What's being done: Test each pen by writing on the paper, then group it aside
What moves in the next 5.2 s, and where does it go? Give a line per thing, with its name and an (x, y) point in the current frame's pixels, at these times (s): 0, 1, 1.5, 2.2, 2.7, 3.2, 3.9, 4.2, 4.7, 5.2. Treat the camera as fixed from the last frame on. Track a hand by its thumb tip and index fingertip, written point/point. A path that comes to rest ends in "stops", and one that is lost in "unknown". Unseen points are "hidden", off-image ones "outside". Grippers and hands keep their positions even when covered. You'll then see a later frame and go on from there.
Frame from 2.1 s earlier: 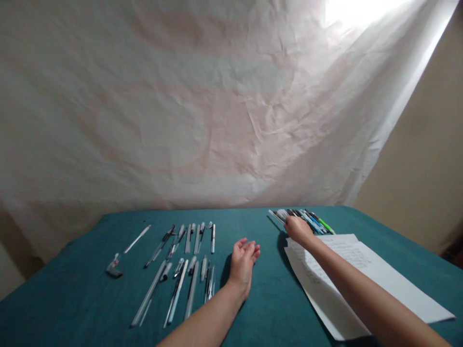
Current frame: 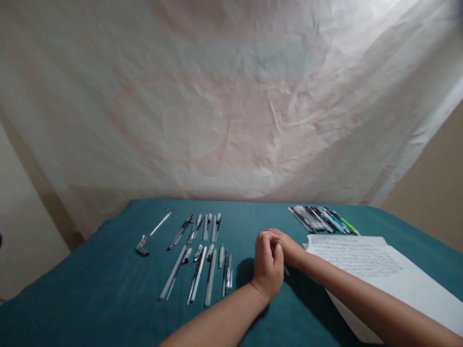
white pen: (284, 266) (295, 255) (290, 248) (299, 240) (298, 241) (275, 231) (273, 232) (275, 232) (288, 239) (292, 240)
thin black ink refill: hidden hidden (289, 244) (331, 207) (316, 213) hidden hidden hidden hidden hidden
left hand: (279, 247)/(282, 242) (278, 247)/(278, 238) (289, 245)/(287, 236) (298, 254)/(301, 247) (298, 254)/(300, 245) (280, 240)/(278, 233) (278, 238)/(278, 236) (279, 238)/(279, 238) (291, 246)/(291, 247) (293, 248)/(293, 249)
right hand: (268, 245)/(261, 245) (302, 262)/(296, 255) (286, 245)/(285, 246) (328, 209)/(328, 215) (313, 222)/(313, 225) (287, 247)/(279, 243) (284, 251)/(280, 254) (294, 252)/(288, 257) (310, 225)/(306, 222) (312, 221)/(305, 219)

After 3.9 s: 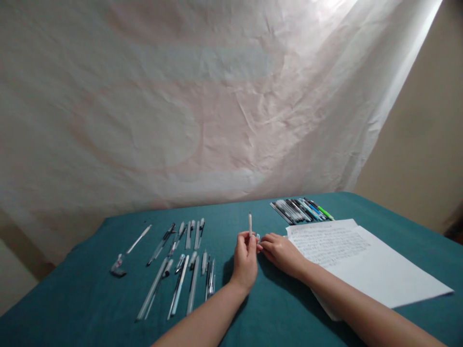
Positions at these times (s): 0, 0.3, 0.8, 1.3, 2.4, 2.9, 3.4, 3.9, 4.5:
white pen: (250, 231) (252, 232) (264, 236) stops
left hand: (254, 237)/(255, 235) (255, 237)/(256, 236) (266, 244)/(267, 244) (268, 245)/(269, 246) (268, 246)/(269, 246) (268, 246)/(269, 246) stops
right hand: (263, 248)/(261, 252) (273, 247)/(269, 254) (280, 220)/(277, 218) (279, 217)/(276, 215) (274, 223)/(268, 221) (274, 224)/(270, 223) (273, 222)/(269, 224) (276, 218)/(266, 221) (274, 222)/(268, 222)

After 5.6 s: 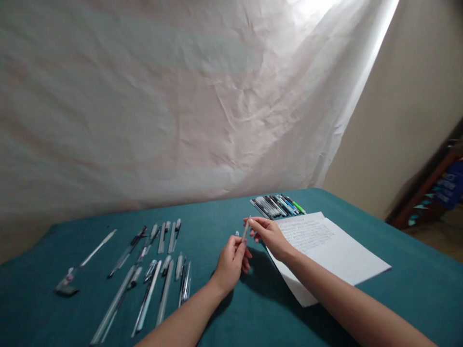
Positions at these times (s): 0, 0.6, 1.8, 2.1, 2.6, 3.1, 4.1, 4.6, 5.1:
white pen: (245, 235) (242, 236) (337, 240) (338, 240) (336, 240) (337, 241) (297, 247) (243, 241) (258, 245)
right hand: (250, 221)/(244, 222) (248, 235)/(241, 225) (320, 243)/(323, 250) (320, 243)/(323, 251) (320, 243)/(323, 250) (320, 244)/(324, 251) (279, 239)/(272, 236) (233, 241)/(230, 233) (242, 250)/(237, 238)

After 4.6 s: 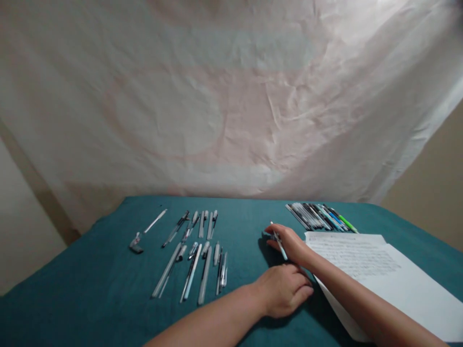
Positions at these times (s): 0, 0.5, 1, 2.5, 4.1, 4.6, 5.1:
white pen: (279, 243) (301, 252) (307, 272) (291, 268) (296, 217) stops
short clear pen cap: (266, 233) (280, 241) (270, 238) (269, 239) (288, 207) stops
frosted pen cap: (215, 215) (215, 215) (215, 215) (215, 215) (215, 215) (220, 219) (225, 224)
left hand: (312, 292)/(317, 292) (280, 240)/(284, 241) (270, 234)/(267, 231) (276, 238)/(270, 233) (272, 239)/(273, 239) (291, 276)/(292, 265) (279, 259)/(281, 247)
right hand: (270, 241)/(267, 232) (285, 252)/(281, 239) (290, 260)/(280, 246) (282, 256)/(282, 258) (297, 209)/(295, 199) (215, 223)/(209, 217) (208, 226)/(208, 223)

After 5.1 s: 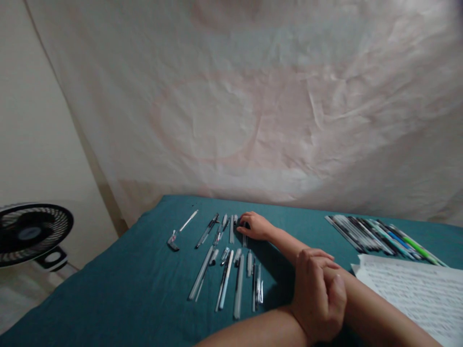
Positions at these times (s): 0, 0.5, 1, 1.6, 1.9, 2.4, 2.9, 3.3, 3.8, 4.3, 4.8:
translucent pen barrel: (244, 235) (269, 249) (323, 277) (325, 272) (323, 270) (302, 255) (292, 237) (286, 240) (295, 240) (293, 246) (296, 246)
frosted pen cap: (259, 230) (265, 236) (310, 250) (322, 248) stops
ink refill with black tip: hidden hidden hidden (331, 277) (337, 267) (345, 280) (340, 268) (339, 267) (340, 267) (330, 265) (325, 263)
left hand: (337, 285)/(341, 271) (342, 285)/(343, 261) (312, 262)/(303, 239) (321, 268)/(308, 239) (329, 274)/(322, 252) (325, 275)/(318, 267) (300, 241)/(301, 241) (290, 240)/(291, 242) (303, 242)/(305, 244) (296, 242)/(299, 245) (303, 245)/(304, 249)
right hand: (240, 230)/(239, 226) (267, 241)/(259, 234) (318, 267)/(303, 256) (327, 262)/(321, 249) (341, 269)/(332, 257) (339, 268)/(332, 255) (336, 264)/(328, 268) (342, 271)/(329, 274) (338, 268)/(331, 273) (330, 254)/(322, 252) (325, 262)/(318, 261)

